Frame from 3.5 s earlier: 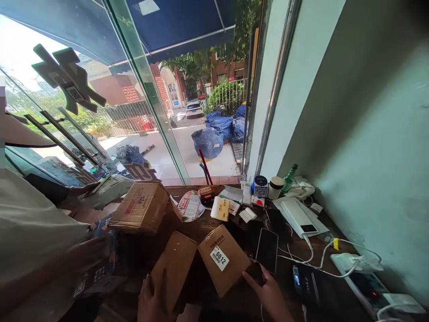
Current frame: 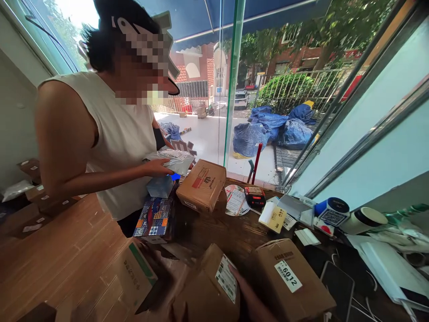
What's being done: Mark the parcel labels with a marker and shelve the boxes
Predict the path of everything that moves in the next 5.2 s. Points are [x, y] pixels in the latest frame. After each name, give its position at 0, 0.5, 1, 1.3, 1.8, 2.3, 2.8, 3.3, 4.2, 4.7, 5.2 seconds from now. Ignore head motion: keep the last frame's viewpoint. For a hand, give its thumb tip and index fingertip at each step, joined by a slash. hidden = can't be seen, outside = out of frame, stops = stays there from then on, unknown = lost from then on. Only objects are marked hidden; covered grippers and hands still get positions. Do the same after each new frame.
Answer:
black marker pen: hidden [246, 293] [255, 238] [264, 251] [295, 284] [243, 259] [244, 259] [246, 259] [327, 289] outside hidden
small cardboard box with white shipping label: [209, 288] [222, 263] [236, 244] [232, 248] [232, 248] [229, 244] [230, 245] [230, 246] [231, 246] [226, 249] [226, 249]
cardboard box with 6012 sticker: [292, 279] [292, 279] [292, 279] [292, 279] [292, 279] [292, 279] [292, 279] [292, 279] [292, 282] [295, 295] [286, 281]
right hand: [236, 278]/[227, 271] [236, 295]/[239, 264] [248, 237]/[249, 233] [253, 246]/[250, 249] [273, 265]/[282, 281] [226, 250]/[233, 259] [230, 250]/[235, 260] [232, 250]/[237, 259] [309, 258]/[301, 253] [312, 307]/[318, 304] outside

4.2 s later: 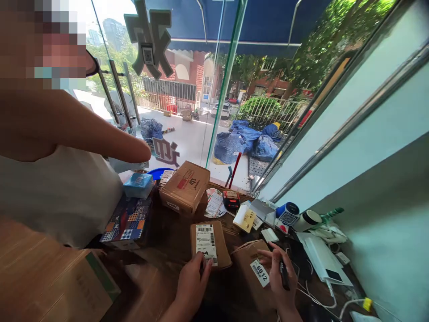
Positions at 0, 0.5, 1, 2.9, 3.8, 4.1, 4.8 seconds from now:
black marker pen: [284, 275] [285, 309] hidden [296, 297] [279, 290] [278, 294] [275, 307]
cardboard box with 6012 sticker: [258, 273] [256, 284] [248, 273] [257, 288] [251, 267] [248, 273] [250, 274]
left hand: [208, 260]/[205, 268] [253, 246]/[249, 251] [249, 303]/[248, 302] [245, 270]/[230, 266] [255, 296]/[248, 272] [243, 303]/[238, 286] [242, 305]/[241, 290]
right hand: [273, 250]/[266, 247] [270, 294]/[275, 290] [275, 312]/[276, 310] [278, 285]/[289, 285] [270, 272]/[280, 281] unknown

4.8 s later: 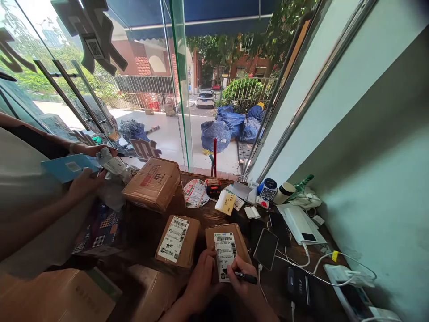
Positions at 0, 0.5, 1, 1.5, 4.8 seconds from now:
black marker pen: [245, 277] [246, 274] [248, 270] [257, 265] [280, 248]
large cardboard box with red print: [152, 184] [152, 184] [152, 184] [152, 184] [218, 232]
right hand: [228, 263]/[234, 276] [231, 261]/[237, 273] [233, 259]/[239, 271] [244, 250]/[243, 256] [261, 261]/[272, 222]

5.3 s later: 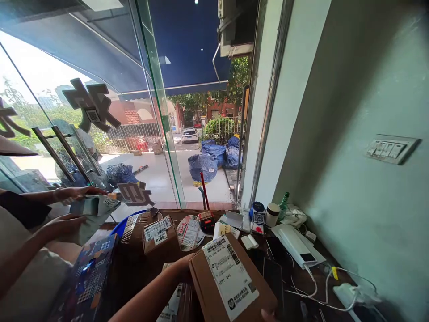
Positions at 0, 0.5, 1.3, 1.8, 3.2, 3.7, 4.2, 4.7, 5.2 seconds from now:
black marker pen: hidden hidden [259, 285] [266, 284] hidden hidden [177, 280] [169, 253] [172, 253]
large cardboard box with red print: [231, 281] [233, 280] [232, 278] [233, 277] [234, 259] stops
tiny cardboard box with label and number sticker: [160, 237] [160, 237] [160, 237] [160, 237] [160, 236] [167, 233] [169, 249] [172, 247] [173, 248]
left hand: [206, 246]/[213, 256] [214, 299]/[201, 258] [217, 300]/[207, 262] [218, 300]/[208, 261] [158, 248]/[145, 227] [170, 248]/[164, 221] [153, 259]/[149, 251] [158, 264]/[158, 256] [158, 265]/[158, 257]

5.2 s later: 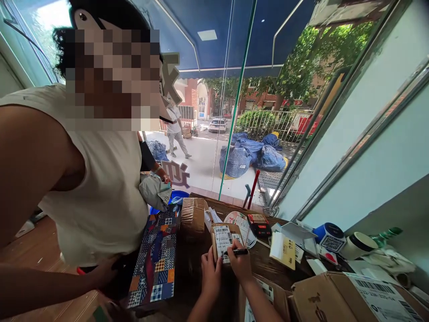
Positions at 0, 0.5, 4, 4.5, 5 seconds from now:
brown taped cardboard box: [194, 217] [194, 217] hidden [235, 241] [245, 249]

